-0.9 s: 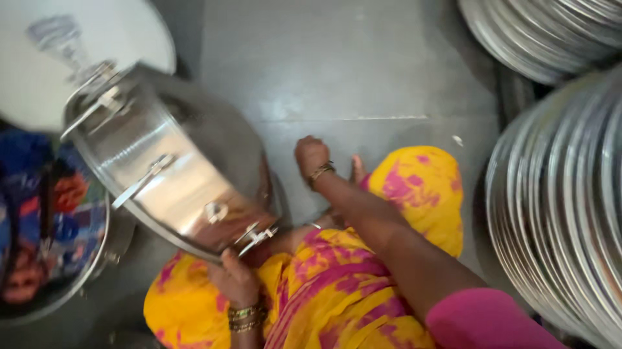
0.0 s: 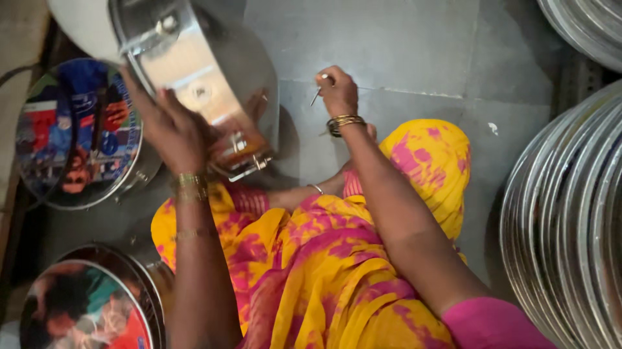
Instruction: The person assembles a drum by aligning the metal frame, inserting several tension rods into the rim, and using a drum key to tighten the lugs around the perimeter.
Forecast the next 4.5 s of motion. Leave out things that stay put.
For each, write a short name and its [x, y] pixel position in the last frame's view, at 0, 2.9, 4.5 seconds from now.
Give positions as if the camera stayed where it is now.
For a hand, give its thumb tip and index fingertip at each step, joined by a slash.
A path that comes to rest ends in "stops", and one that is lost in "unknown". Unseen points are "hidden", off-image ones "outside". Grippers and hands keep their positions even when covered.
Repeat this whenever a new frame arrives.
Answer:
steel drum with lugs: [199, 82] [248, 66] [234, 78]
hooked metal tension rod: [318, 93] [368, 96] [369, 104]
left hand: [164, 94]/[124, 73] [187, 37]/[185, 47] [259, 13]/[255, 26]
right hand: [319, 77]/[321, 78] [410, 100]/[420, 84] [374, 95]/[376, 93]

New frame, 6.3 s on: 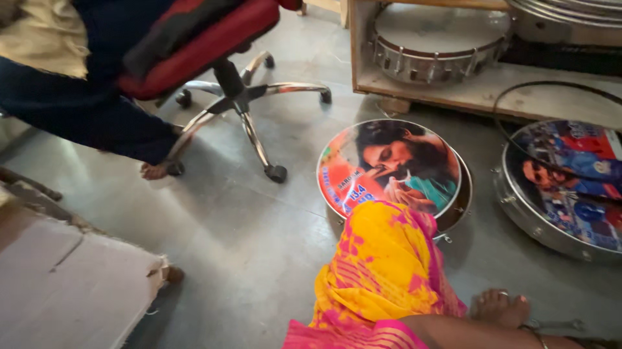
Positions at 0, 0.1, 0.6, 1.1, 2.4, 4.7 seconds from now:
orange printed drumhead: [388, 170] [388, 170] [388, 170] [388, 170] [388, 170] [323, 162]
left hand: outside outside outside outside outside [273, 186]/[264, 186]
right hand: [501, 282]/[503, 280] [534, 293]/[537, 289] outside outside outside unknown

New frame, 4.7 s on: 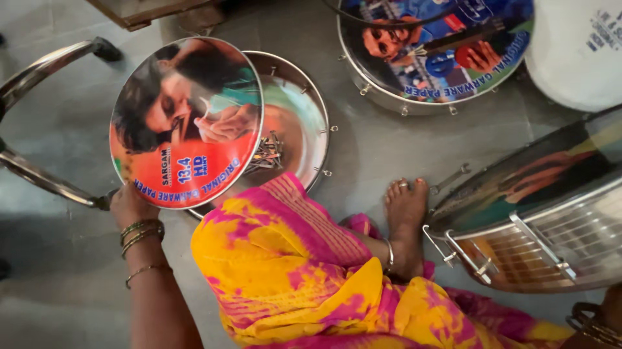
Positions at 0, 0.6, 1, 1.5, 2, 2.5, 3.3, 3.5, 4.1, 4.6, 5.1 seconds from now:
steel drum with lugs: hidden hidden [526, 226] [525, 217] [578, 189] [619, 217] outside outside outside outside outside
hooked metal tension rod: [537, 242] [537, 242] [537, 242] [537, 242] outside outside outside outside outside outside outside
orange printed drumhead: [187, 123] [360, 125] stops
small metal tension nut: hidden hidden hidden hidden hidden [502, 173] hidden hidden hidden hidden outside
left hand: [141, 180]/[133, 183] [281, 131]/[286, 117] [291, 143]/[289, 144] [284, 140]/[280, 143] [292, 146]/[293, 145] [492, 175]/[497, 167] outside outside outside outside outside

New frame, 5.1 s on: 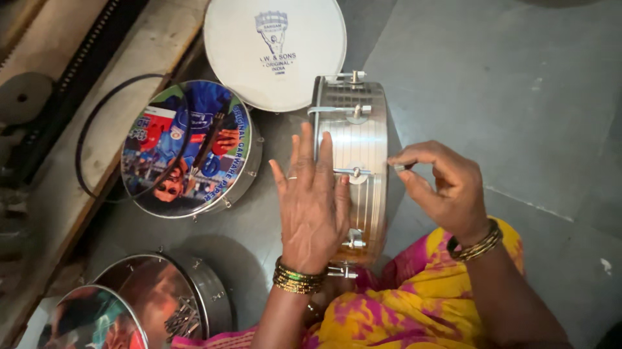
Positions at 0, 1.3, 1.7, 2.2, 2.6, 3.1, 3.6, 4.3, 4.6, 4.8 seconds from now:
steel drum with lugs: [350, 173] [365, 171] [359, 174] [339, 174] stops
hooked metal tension rod: [348, 173] [359, 171] [356, 169] [333, 167] [335, 166] stops
small metal tension nut: [397, 163] [395, 173] [387, 168] [360, 168] [360, 169] [360, 169] [360, 169] [370, 166] [367, 163] [367, 161]
left hand: [341, 179]/[324, 138] [344, 179]/[314, 133] [340, 176]/[310, 135] [320, 175]/[287, 138] [323, 175]/[287, 138] stops
right hand: [399, 173]/[397, 160] [399, 179]/[402, 164] [392, 167]/[393, 161] [370, 166]/[372, 153] [380, 164]/[377, 149] [409, 187]/[374, 151] [415, 191]/[384, 144] [374, 164]/[375, 148] [376, 162]/[376, 148] [374, 158]/[373, 153]

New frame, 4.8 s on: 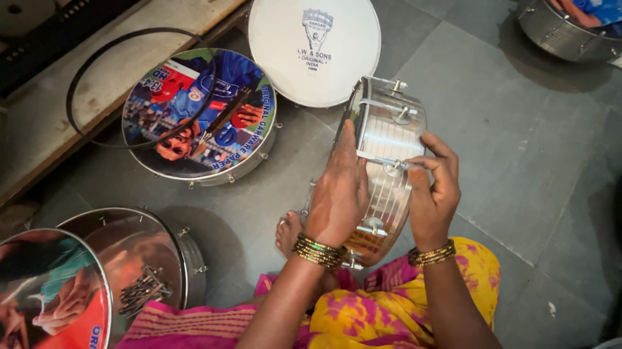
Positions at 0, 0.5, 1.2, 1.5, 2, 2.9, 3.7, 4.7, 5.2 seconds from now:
steel drum with lugs: [379, 173] [382, 175] [384, 174] [383, 173] [384, 173] [364, 167] stops
hooked metal tension rod: [381, 160] [384, 162] [384, 163] [384, 160] [384, 160] [368, 157] [360, 159] [360, 154] [357, 130]
small metal tension nut: [408, 166] [412, 170] [413, 168] [412, 167] [409, 167] [394, 156] [387, 156] [390, 153] hidden
left hand: [361, 164]/[343, 122] [364, 167]/[346, 123] [364, 165]/[345, 122] [365, 164]/[347, 121] [366, 165]/[347, 122] [355, 169]/[328, 131] [346, 167]/[319, 130] [348, 166]/[321, 124] [347, 139]/[321, 107]
right hand: [412, 166]/[410, 161] [416, 168]/[418, 160] [412, 168]/[415, 161] [413, 170]/[416, 159] [415, 169]/[413, 162] [397, 165]/[397, 152] [389, 160]/[392, 149] [386, 161]/[390, 150] [390, 127]/[389, 130]

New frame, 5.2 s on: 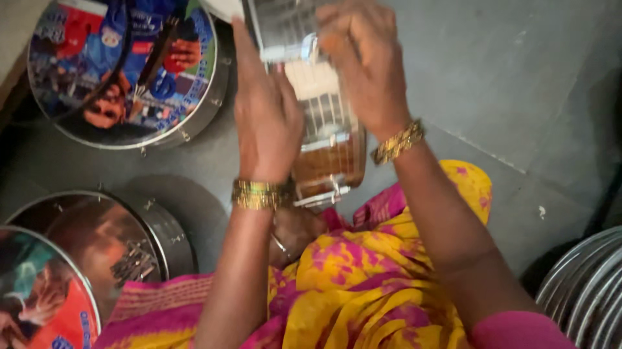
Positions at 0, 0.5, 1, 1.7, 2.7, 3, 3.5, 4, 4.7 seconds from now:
steel drum with lugs: [311, 102] [317, 88] [321, 78] [329, 72] [328, 65] [312, 67] [334, 80] [339, 90] [335, 110]
hooked metal tension rod: [287, 52] hidden hidden hidden outside outside [320, 59] [331, 78] [317, 87]
small steel wrench: [254, 152] [254, 152] [254, 152] [254, 152] [254, 152] [254, 152] hidden hidden [382, 138]

